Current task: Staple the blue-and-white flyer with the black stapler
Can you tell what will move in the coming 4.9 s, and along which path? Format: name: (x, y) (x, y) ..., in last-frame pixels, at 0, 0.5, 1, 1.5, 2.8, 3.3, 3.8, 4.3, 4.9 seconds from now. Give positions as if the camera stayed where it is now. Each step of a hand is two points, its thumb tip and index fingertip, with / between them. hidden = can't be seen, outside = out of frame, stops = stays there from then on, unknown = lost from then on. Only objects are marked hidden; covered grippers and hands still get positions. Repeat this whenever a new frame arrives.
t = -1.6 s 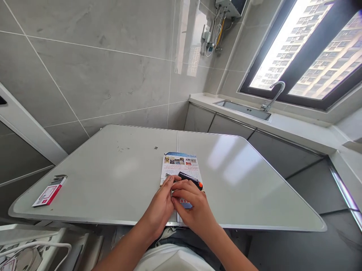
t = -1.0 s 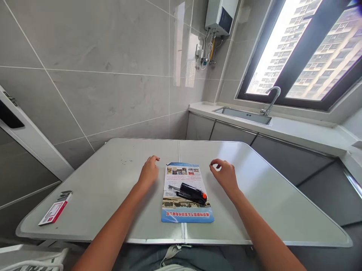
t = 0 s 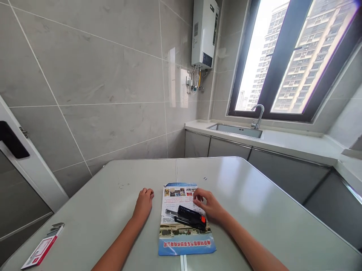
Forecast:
black stapler: (190, 218) (187, 215) (188, 206) (187, 207) (189, 206) (191, 207) (187, 216) (205, 187) (207, 195)
left hand: (151, 193)/(154, 195) (157, 189)/(158, 194) (167, 200)/(173, 197) (173, 212)/(177, 212) (168, 208)/(175, 207) (170, 209)/(177, 209) (176, 216)/(178, 207) (176, 214)/(179, 205) (178, 218)/(182, 206)
right hand: (194, 200)/(195, 202) (189, 228)/(180, 206) (192, 212)/(184, 199) (191, 214)/(183, 201) (190, 209)/(183, 197) (192, 208)/(185, 196) (187, 219)/(180, 206) (207, 188)/(202, 179) (208, 197)/(200, 191)

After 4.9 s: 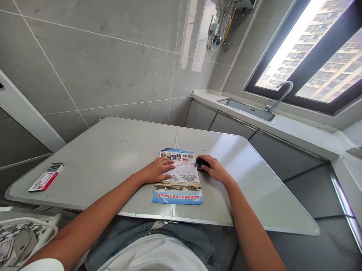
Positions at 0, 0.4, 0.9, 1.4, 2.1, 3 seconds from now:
black stapler: (203, 163) (202, 168) (199, 167) (194, 166) (193, 167) (203, 166)
right hand: (202, 165)/(196, 159) (198, 171)/(195, 166) (195, 169)/(190, 161) (193, 168)/(186, 161) (192, 168)/(186, 163) (204, 170)/(202, 166)

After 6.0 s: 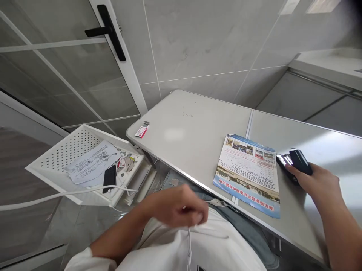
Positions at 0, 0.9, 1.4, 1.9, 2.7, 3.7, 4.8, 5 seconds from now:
black stapler: (295, 165) (250, 182) (260, 185) (270, 188) (298, 204) (279, 198) (255, 187) (226, 171)
blue-and-white flyer: (249, 172) (249, 172) (249, 172) (249, 172) (293, 177) (268, 165) (254, 153) (233, 146)
left hand: (200, 206)/(186, 210) (207, 161)/(207, 163) (207, 163)/(207, 164) (204, 165)/(203, 167) (291, 146)/(293, 151) (237, 141)/(233, 140) (229, 135)/(230, 139) (215, 127)/(216, 131)
right hand: (289, 165)/(297, 171) (247, 183)/(257, 190) unknown

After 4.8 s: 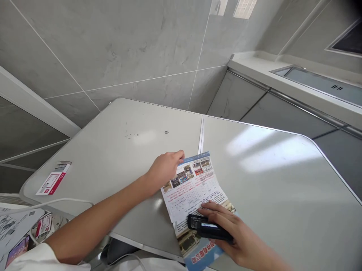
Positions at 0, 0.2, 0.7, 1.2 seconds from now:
black stapler: (210, 228) (178, 217) (138, 197) (138, 186)
blue-and-white flyer: (197, 207) (173, 199) (145, 181) (141, 176)
left hand: (179, 160)/(182, 164) (164, 152)/(166, 156) (158, 143)/(160, 145) (159, 142)/(161, 145)
right hand: (214, 235)/(200, 212) (185, 229)/(171, 206) (144, 212)/(138, 187) (146, 198)/(138, 186)

